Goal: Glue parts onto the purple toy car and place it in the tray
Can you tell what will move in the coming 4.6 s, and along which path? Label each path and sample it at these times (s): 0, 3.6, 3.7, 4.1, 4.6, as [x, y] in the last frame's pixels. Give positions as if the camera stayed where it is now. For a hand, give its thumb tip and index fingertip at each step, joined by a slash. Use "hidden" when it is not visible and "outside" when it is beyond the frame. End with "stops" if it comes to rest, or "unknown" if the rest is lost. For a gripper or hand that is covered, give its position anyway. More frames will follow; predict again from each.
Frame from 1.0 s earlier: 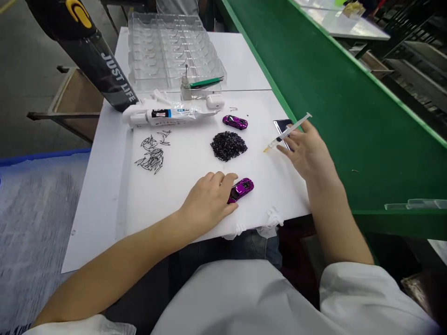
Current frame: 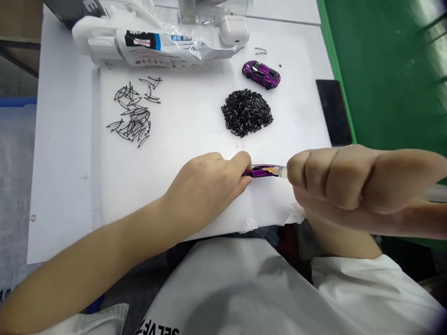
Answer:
glue syringe: [349, 181] hidden [352, 103] stops

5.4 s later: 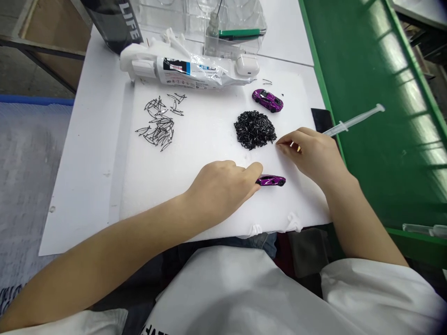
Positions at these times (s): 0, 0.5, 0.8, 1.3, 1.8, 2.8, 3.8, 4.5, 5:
purple toy car: [267, 181] [267, 179] [268, 179] [269, 179] [267, 181] [260, 188] stops
white wiping cloth: [254, 230] [254, 230] [254, 230] [254, 230] [254, 230] [254, 230] [247, 263] [258, 254] [254, 249]
tiny black plastic part: [277, 143] [273, 178] [266, 182] [263, 182] hidden hidden hidden hidden hidden
left hand: [253, 185]/[248, 180] [255, 183]/[249, 178] [255, 182]/[248, 178] [255, 183]/[248, 178] [254, 186]/[249, 179] [235, 239]/[222, 222] [238, 258]/[246, 255] [259, 261]/[250, 260] [255, 260]/[250, 259]
right hand: [283, 146]/[279, 147] [277, 175]/[277, 176] [267, 184]/[270, 183] [266, 186]/[266, 184] [292, 174]/[291, 176] [194, 92]/[189, 99] [263, 264]/[255, 269] [262, 258]/[256, 256] [260, 252]/[258, 254]

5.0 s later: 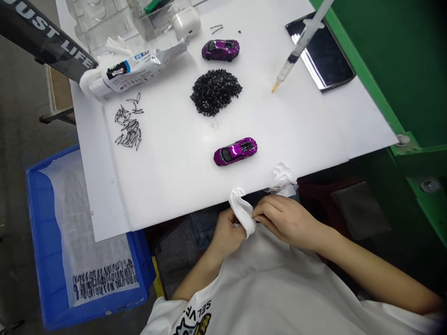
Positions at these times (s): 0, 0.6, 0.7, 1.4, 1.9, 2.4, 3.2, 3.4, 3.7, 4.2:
purple toy car: [235, 152] [235, 152] [235, 152] [235, 165] [236, 164] [239, 162] [242, 162] [239, 163] [239, 162] [240, 166]
white wiping cloth: [242, 212] [236, 190] stops
thin black trim strip: hidden [299, 198] [284, 173] hidden hidden hidden hidden hidden hidden hidden
left hand: [255, 223]/[250, 223] [218, 229]/[229, 216] [215, 204]/[222, 188] [224, 171]/[221, 151] [225, 161]/[225, 157] [221, 169]/[225, 167] [222, 167]/[231, 168] [224, 168]/[231, 172] [226, 171]/[234, 173] [227, 172]/[231, 167]
right hand: [256, 215]/[256, 218] [310, 193]/[309, 198] [298, 166]/[296, 170] [242, 148]/[238, 150] [243, 147]/[236, 145] [249, 138]/[238, 133] [249, 139]/[238, 138] [249, 143]/[237, 140] [246, 157]/[233, 149] [247, 166]/[229, 150]

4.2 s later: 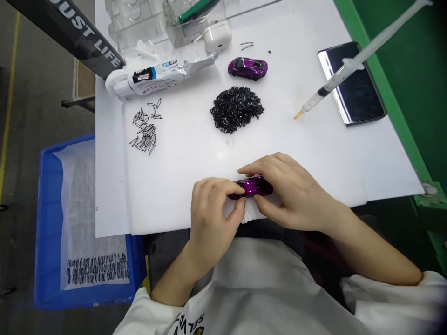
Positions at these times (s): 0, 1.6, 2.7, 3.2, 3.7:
left hand: [237, 194]/[243, 193] [216, 188]/[216, 175] unknown
right hand: [258, 194]/[242, 174] [264, 189]/[245, 165] unknown

